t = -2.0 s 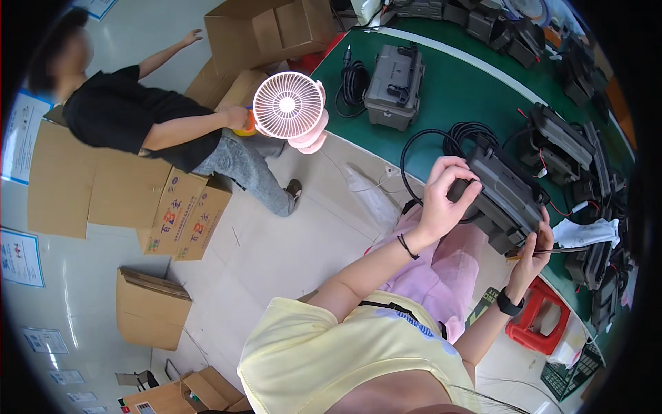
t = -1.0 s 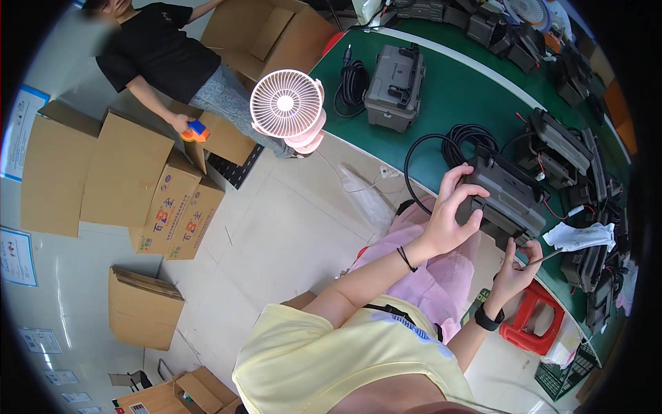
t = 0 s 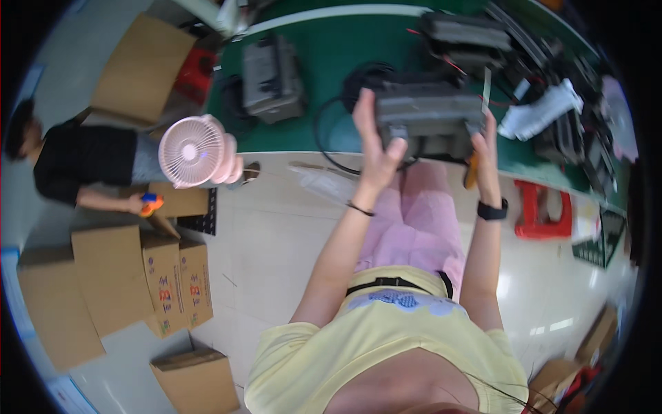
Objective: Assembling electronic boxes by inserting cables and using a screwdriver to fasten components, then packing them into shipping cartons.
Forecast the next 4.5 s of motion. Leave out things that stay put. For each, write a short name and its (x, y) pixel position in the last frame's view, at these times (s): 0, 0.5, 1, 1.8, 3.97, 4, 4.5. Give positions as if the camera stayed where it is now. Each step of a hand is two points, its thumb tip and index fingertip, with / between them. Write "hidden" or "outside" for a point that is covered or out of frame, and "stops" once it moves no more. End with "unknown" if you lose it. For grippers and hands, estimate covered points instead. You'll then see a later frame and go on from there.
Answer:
gray plastic case with latches: (427, 121) (437, 117) (438, 106) (441, 127) (439, 133) (439, 134) (430, 131)
orange-handled screwdriver: (479, 145) (480, 142) (484, 137) (474, 162) (470, 152) (471, 151) (497, 160)
coiled black cable: (367, 83) (367, 83) (367, 83) (367, 83) (414, 77) (422, 90) (427, 92)
left hand: (405, 140)/(369, 90) (384, 153)/(371, 127) (319, 247)/(313, 235) (431, 137)/(423, 89) (403, 137)/(406, 106) (410, 140)/(419, 110) (441, 148)/(450, 126)
right hand: (474, 130)/(481, 105) (475, 123)/(485, 103) (481, 116)/(491, 102) (462, 136)/(474, 114) (455, 139)/(482, 113) (451, 137)/(478, 112) (454, 146)/(466, 125)

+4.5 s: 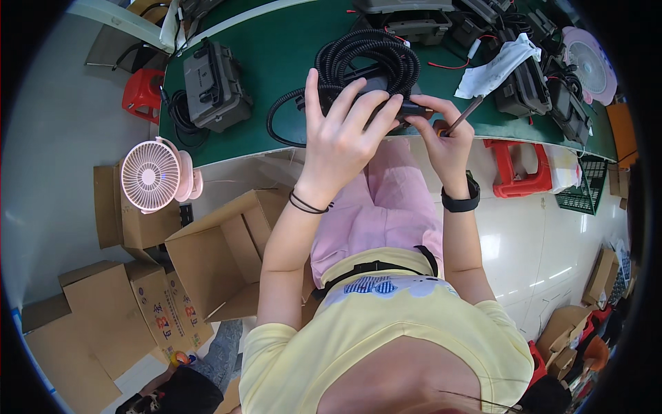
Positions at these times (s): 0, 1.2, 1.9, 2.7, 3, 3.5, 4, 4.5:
gray plastic case with latches: (378, 107) (383, 108) (331, 161) (261, 230) (260, 249) (229, 280) (292, 228) (304, 206)
orange-handled screwdriver: (455, 123) (425, 98) (384, 205) (420, 175) (400, 157) (374, 114) (366, 126) (372, 133)
coiled black cable: (367, 67) (359, 76) hidden hidden hidden (221, 307) (268, 241) (287, 205)
left hand: (392, 122)/(396, 97) (378, 126)/(369, 89) (296, 187)/(312, 164) (235, 257)/(247, 231) (236, 276)/(244, 253) (224, 289)/(224, 289) (292, 225)/(276, 237) (309, 206)/(299, 204)
right hand: (407, 117)/(415, 93) (401, 130)/(404, 68) (352, 214)/(371, 175) (408, 139)/(406, 133) (374, 132)/(371, 125) (342, 104)/(339, 90) (347, 105)/(350, 110) (360, 105)/(362, 113)

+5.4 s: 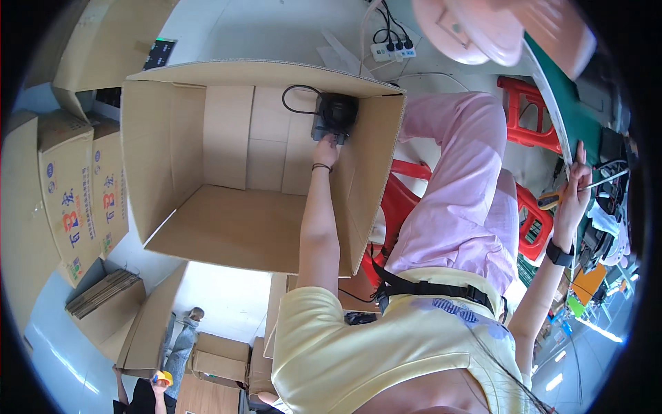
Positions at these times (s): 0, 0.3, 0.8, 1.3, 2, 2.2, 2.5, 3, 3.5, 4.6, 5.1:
gray plastic case with latches: hidden hidden hidden hidden (575, 221) (467, 253) (305, 196) (317, 179) (322, 178) (310, 188) (310, 188)
orange-handled screwdriver: (567, 194) (562, 174) (562, 197) (580, 188) (557, 230) (560, 229) (577, 140) (586, 160) (593, 175) (593, 179) (595, 183)
coiled black cable: (337, 110) (337, 110) (337, 110) (337, 110) (337, 110) (337, 110) (337, 110) (337, 110) (337, 110) (338, 109) (324, 115)
coiled black cable: hidden hidden hidden hidden (599, 270) (479, 356) (276, 248) (295, 191) (302, 187) (306, 136) (306, 136)
left hand: (333, 143)/(331, 135) (324, 136)/(320, 125) unknown
right hand: (576, 166)/(573, 174) (562, 156)/(559, 153) (571, 178)/(564, 160) (593, 169)/(588, 141) (527, 248)/(560, 182) (540, 226)/(547, 197) (560, 127)/(571, 102) (568, 135)/(577, 112) (580, 147)/(589, 127) (581, 150)/(591, 131) (586, 156)/(596, 137)

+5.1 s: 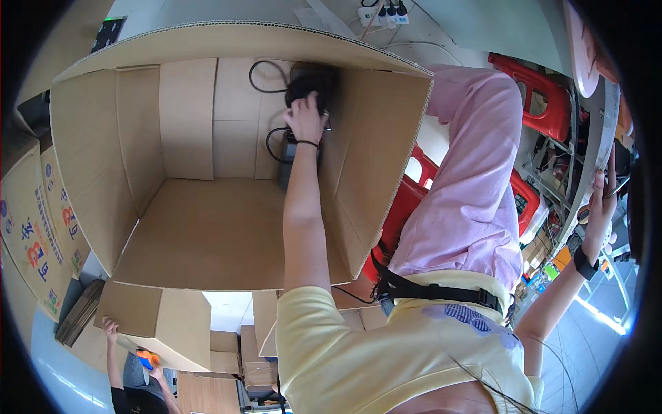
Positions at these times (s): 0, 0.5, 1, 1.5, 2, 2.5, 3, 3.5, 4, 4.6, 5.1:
gray plastic case with latches: (310, 88) (310, 88) (310, 88) (336, 110) (330, 114) (339, 153) (339, 153) (274, 107) (289, 96) (306, 109) (306, 109)
orange-handled screwdriver: (604, 198) (605, 202) (605, 203) (604, 203) (601, 187) (545, 171) (606, 212) (606, 176) (604, 192) stops
coiled black cable: (308, 90) (279, 71) (322, 82) (326, 83) (327, 105) (327, 105) (327, 105) (327, 105) (327, 105) (280, 73) (310, 82)
large open cardboard carton: (233, 150) (233, 150) (251, 136) (254, 135) (250, 138) (250, 138) (246, 151) (210, 137) stops
left hand: (321, 112)/(311, 94) (293, 81)/(283, 65) (326, 91)/(328, 77) (332, 109)/(325, 81) (323, 122)/(310, 106) (405, 192)/(389, 156) (367, 172)/(379, 139) (316, 102)/(300, 97) (295, 102)/(288, 83) (294, 90)/(287, 71) (323, 94)/(332, 92)
right hand: (601, 170)/(610, 153) (602, 175)/(611, 158) (602, 175)/(611, 160) (603, 173)/(612, 157) (596, 156)/(606, 136) (517, 151)/(515, 142) (596, 159)/(600, 141) (588, 136)/(606, 117) (595, 155)/(612, 143) stops

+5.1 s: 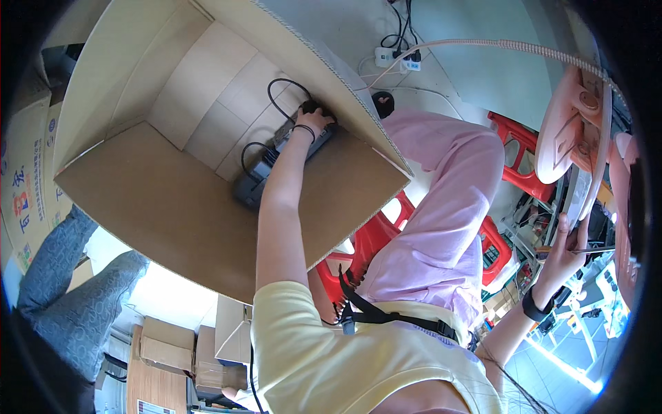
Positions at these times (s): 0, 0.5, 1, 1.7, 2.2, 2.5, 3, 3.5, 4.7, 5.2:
orange-handled screwdriver: (569, 250) (569, 231) (561, 242) (553, 254) (544, 266) (544, 263) (545, 261) (545, 258) (547, 259) (547, 264)
coiled black cable: (316, 112) (330, 128) hidden hidden hidden hidden hidden hidden hidden hidden
stack of gray plastic cases: hidden hidden hidden hidden hidden (585, 53) (590, 93) (565, 20) hidden hidden
left hand: (324, 121)/(332, 121) (325, 130)/(318, 110) (322, 120)/(323, 108) (605, 193)/(610, 194) unknown
right hand: (566, 217)/(586, 204) (561, 195)/(582, 181) (545, 197)/(573, 180) (564, 240)/(565, 227) (551, 258)/(546, 256) (549, 256)/(547, 252) (552, 250)/(551, 245) (555, 247)/(552, 239) (556, 250)/(555, 241) (557, 253)/(557, 244)

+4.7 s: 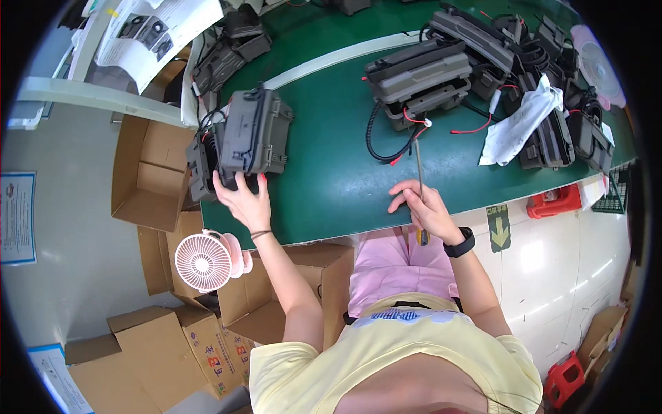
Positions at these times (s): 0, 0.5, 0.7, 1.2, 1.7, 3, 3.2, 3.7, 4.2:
orange-handled screwdriver: (421, 202) (428, 202) (437, 204) (438, 205) (442, 203) (443, 212) stops
gray plastic case with hinged lid: (352, 5) (352, 5) (352, 5) outside (303, 76) (380, 231) (379, 228) (373, 225) (370, 223)
coiled black cable: hidden hidden hidden hidden hidden (382, 219) (383, 214) (291, 222) (291, 222)
red wire with white fuse holder: hidden hidden hidden hidden hidden (342, 259) (342, 259) (342, 259) (355, 281)
left hand: (255, 174)/(238, 171) (326, 130)/(323, 123) (351, 61)/(347, 41) (339, 18)/(321, 15) (321, 115)/(297, 110) (367, 198)/(357, 173) (387, 216)/(370, 185) (322, 226)/(308, 213) (361, 255)/(370, 251)
right hand: (408, 189)/(393, 192) (415, 186)/(400, 187) (425, 191)/(410, 190) (424, 200)/(410, 204) (432, 190)/(414, 185) (425, 200)/(440, 156) (423, 200)/(438, 158) stops

